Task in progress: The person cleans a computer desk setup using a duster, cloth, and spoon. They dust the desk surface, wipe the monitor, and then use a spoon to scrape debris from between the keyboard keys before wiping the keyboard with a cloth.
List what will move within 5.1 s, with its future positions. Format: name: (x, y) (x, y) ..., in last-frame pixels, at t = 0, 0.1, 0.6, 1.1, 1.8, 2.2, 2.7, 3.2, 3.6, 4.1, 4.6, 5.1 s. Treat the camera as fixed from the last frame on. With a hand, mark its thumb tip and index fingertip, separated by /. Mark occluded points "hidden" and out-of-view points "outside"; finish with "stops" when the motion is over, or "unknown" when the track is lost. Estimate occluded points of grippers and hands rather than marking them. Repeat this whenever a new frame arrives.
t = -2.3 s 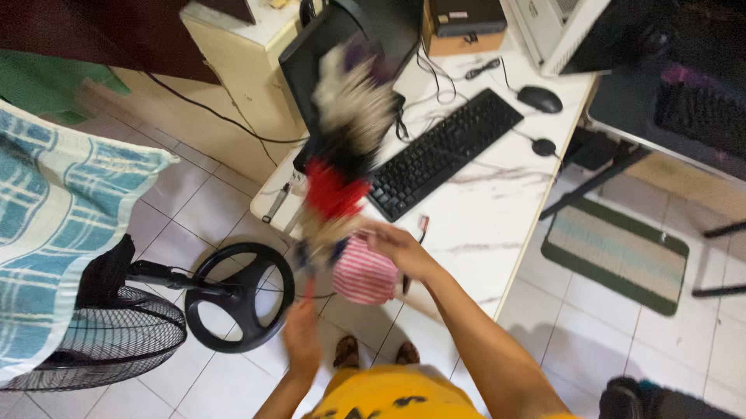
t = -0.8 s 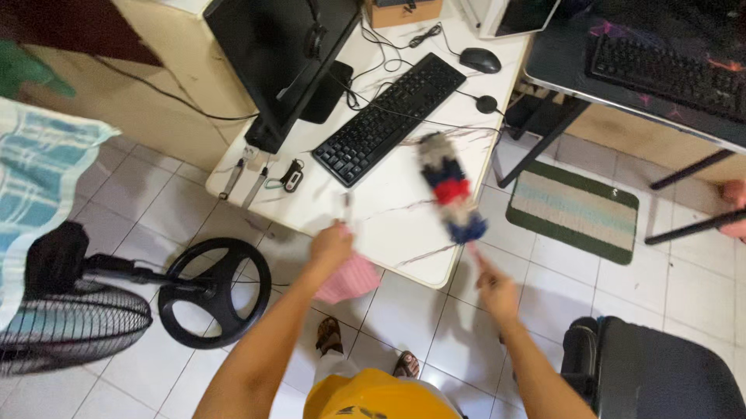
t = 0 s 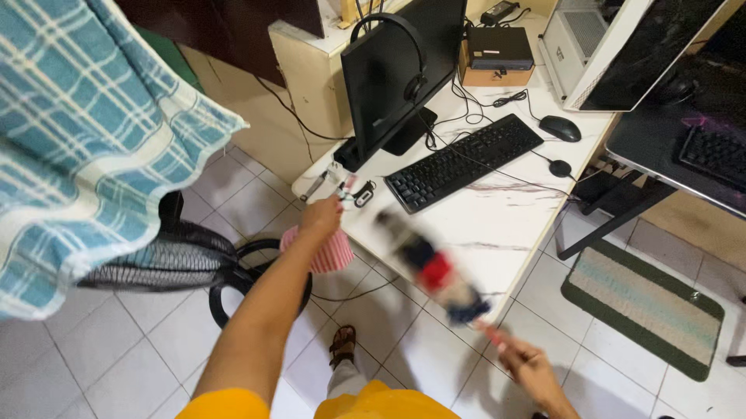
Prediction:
multicolored feather duster: (434, 270) (463, 235) (449, 235) (444, 129) (366, 268) (379, 255) (391, 298) (489, 293) (517, 292) (508, 268) (472, 277) (516, 185)
pink striped cloth: (323, 250) (326, 238) (338, 235) (318, 236) (306, 201) (315, 186) (331, 211) (384, 209) (402, 198) (380, 175) (377, 230) (374, 234)
dark-handled toothbrush: (343, 193) (353, 189) (371, 192) (353, 187) (356, 154) (358, 132) (382, 172) (416, 164) (411, 150) (416, 142) (390, 175) (389, 180)
small black and white key fob: (364, 194) (364, 194) (369, 202) hidden hidden hidden hidden hidden hidden (405, 140) (398, 148) (398, 148)
left hand: (337, 207)/(336, 204) (347, 199)/(348, 197) (368, 214)/(361, 201) (349, 205)/(342, 202) (334, 162)/(324, 159) (347, 155)/(341, 150) (374, 186)/(368, 180) (411, 175)/(408, 173) (408, 155)/(403, 157) (409, 153)/(410, 132) (395, 187)/(384, 183) (393, 192)/(386, 194)
right hand: (502, 348)/(494, 335) (504, 324)/(501, 308) (457, 322)/(461, 307) (472, 179)/(467, 169) (463, 289)/(444, 272) (454, 307)/(440, 290) (433, 392)/(431, 379) (474, 378)/(479, 369) (503, 316)/(504, 307) (513, 288)/(512, 279) (523, 359)/(518, 347) (529, 258)/(528, 252)

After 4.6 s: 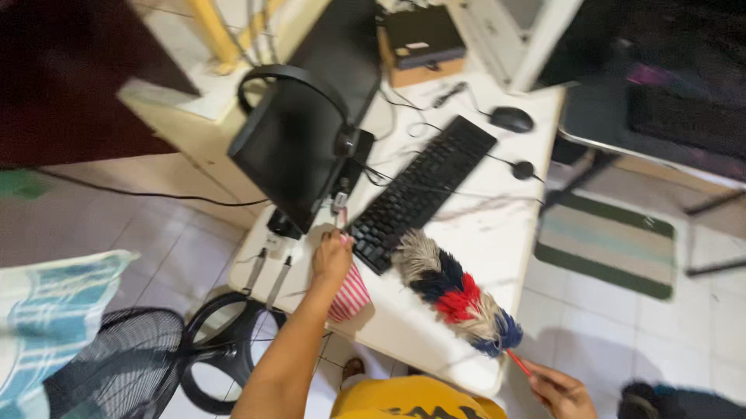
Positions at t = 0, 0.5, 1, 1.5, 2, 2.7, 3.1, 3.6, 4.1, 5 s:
multicolored feather duster: (459, 299) (479, 194) (452, 167) (457, 181) (492, 297) (595, 286) (572, 278) (558, 271) (557, 269) (512, 216)
pink striped cloth: (347, 293) (344, 297) (349, 299) (349, 282) (339, 297) (309, 267) (313, 282) (321, 294) (328, 293) (328, 293)
dark-handled toothbrush: (342, 226) (340, 234) (347, 231) (346, 224) (350, 232) (358, 295) (349, 313) (327, 284) (318, 288) (318, 288)
left hand: (351, 237)/(338, 234) (351, 239)/(343, 241) (356, 241)/(345, 238) (356, 228)/(344, 227) (360, 235)/(349, 233) (367, 284)/(373, 269) (364, 318)/(370, 304) (355, 274)/(361, 267) (363, 241)/(357, 239) (375, 218)/(371, 225)
right hand: (534, 379)/(526, 364) (513, 273)/(509, 264) (500, 235)/(498, 229) (497, 247)/(494, 239) (565, 384)/(556, 365) (544, 392)/(553, 377) (532, 384)/(542, 366) (525, 379)/(534, 360) (544, 374)/(546, 359) (540, 318)/(528, 307)

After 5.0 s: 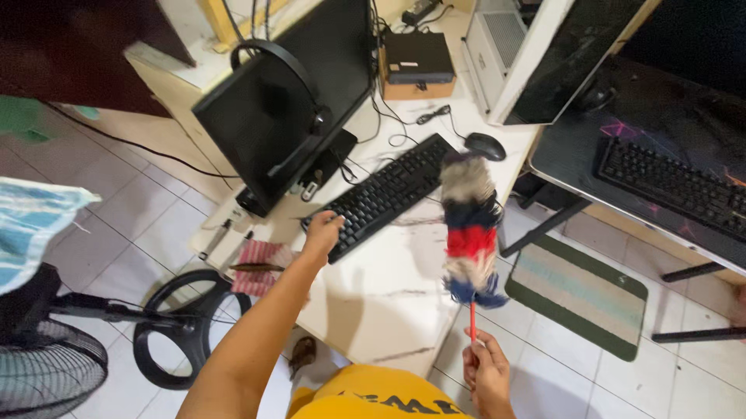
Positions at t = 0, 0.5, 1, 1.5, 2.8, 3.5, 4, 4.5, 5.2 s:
multicolored feather duster: (470, 240) (427, 128) (436, 115) (420, 135) stops
dark-handled toothbrush: (259, 268) (259, 268) (259, 268) (294, 265) (390, 248) (391, 264) (436, 236) (436, 215) (463, 274)
black keyboard: (385, 196) (387, 197) (387, 197) (387, 197) (394, 207) (366, 225) (320, 240) (311, 251) (381, 236)
left hand: (345, 219)/(341, 225) (306, 236)/(309, 229) (278, 253)/(281, 244) (304, 278)/(311, 263) (343, 209)/(334, 211) (321, 217)/(329, 230) (280, 207)/(281, 228) (292, 205)/(285, 221) (329, 146)/(333, 166)
right hand: (475, 341)/(467, 329) (404, 168)/(399, 171) (393, 142)/(395, 139) (356, 252)/(355, 248) (391, 260)/(386, 257) (379, 264)/(386, 255) (424, 241)/(428, 235) (431, 229)/(436, 219) (461, 283)/(468, 276)

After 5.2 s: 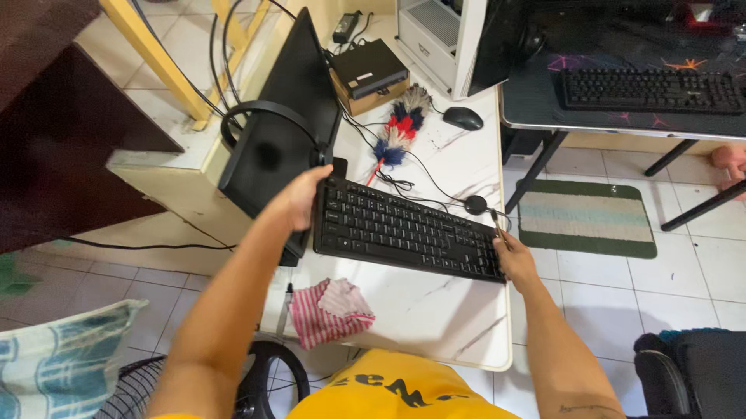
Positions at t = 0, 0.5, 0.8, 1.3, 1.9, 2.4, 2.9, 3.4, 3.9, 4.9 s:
dark-handled toothbrush: (500, 230) (496, 218) (360, 195) (362, 215) (346, 224) (327, 227) (306, 281) (320, 286) (328, 244) (382, 225)
black keyboard: (411, 230) (406, 236) (379, 237) (363, 238) (377, 242) (366, 244) (364, 241) (370, 245) (363, 248) (357, 255)
left hand: (331, 171)/(342, 187) (321, 198)/(338, 199) (318, 202)/(335, 209) (314, 210)/(330, 211) (312, 218)/(329, 214) (310, 221)/(329, 223) (308, 221)/(326, 218) (309, 224)/(326, 219) (309, 226)/(327, 225) (306, 232)/(324, 229)
right hand: (496, 241)/(498, 232) (495, 229)/(498, 214) (382, 225)/(375, 203) (372, 240)/(355, 214) (361, 256)/(349, 232) (336, 278)/(331, 247) (311, 328)/(309, 283) (326, 336)/(323, 294) (334, 297)/(332, 256) (405, 257)/(391, 231)

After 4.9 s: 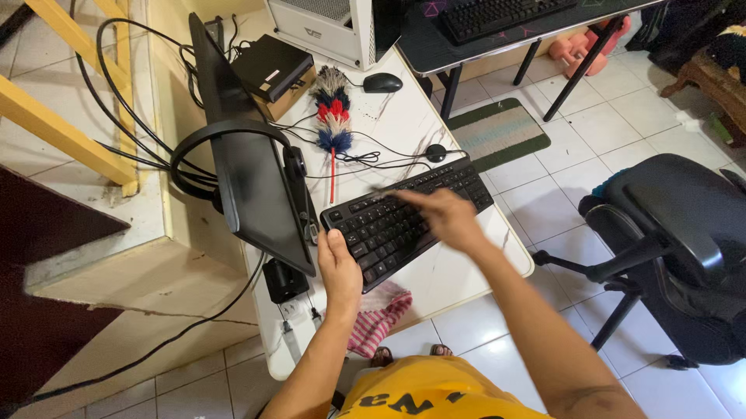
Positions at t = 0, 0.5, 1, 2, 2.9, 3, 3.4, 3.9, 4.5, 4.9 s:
dark-handled toothbrush: (393, 194) (430, 189) (401, 200) (422, 220) (398, 239) (386, 212) (392, 202) (402, 205) (417, 206) (421, 194)
left hand: (331, 232)/(342, 224) (329, 229)/(341, 225) (328, 230)/(333, 222) (323, 229)/(328, 221) (323, 226)/(335, 219) (323, 226)/(334, 220) (325, 227)/(334, 221) (322, 228)/(333, 222) (321, 229)/(325, 221) (321, 231)/(330, 226)
right hand: (426, 213)/(405, 195) (443, 216)/(429, 196) (443, 212)/(423, 196) (442, 246)/(425, 229) (415, 267)/(403, 236) (414, 258)/(403, 228) (416, 244)/(406, 214) (423, 243)/(413, 214) (432, 234)/(422, 208) (442, 224)/(431, 201)

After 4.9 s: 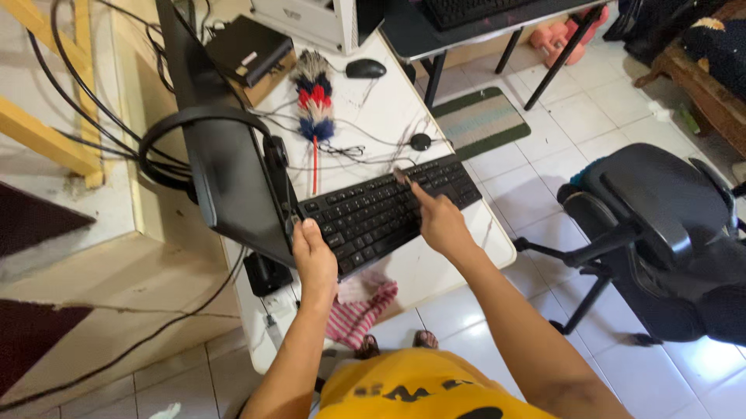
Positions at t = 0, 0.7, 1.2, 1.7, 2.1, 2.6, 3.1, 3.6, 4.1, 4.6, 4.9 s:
dark-handled toothbrush: (408, 183) (375, 237) (392, 221) (400, 216) (391, 218) (382, 208) (368, 232) (359, 240) (366, 244) stops
right hand: (429, 212)/(419, 189) (412, 268)/(396, 242) (431, 228)/(413, 216) (419, 221)/(396, 211) (415, 219)/(389, 209) (417, 214)/(392, 202) (411, 236)/(388, 224) (406, 242)/(378, 233) (404, 245)/(376, 235) (409, 240)/(372, 235) (408, 245)/(379, 238)

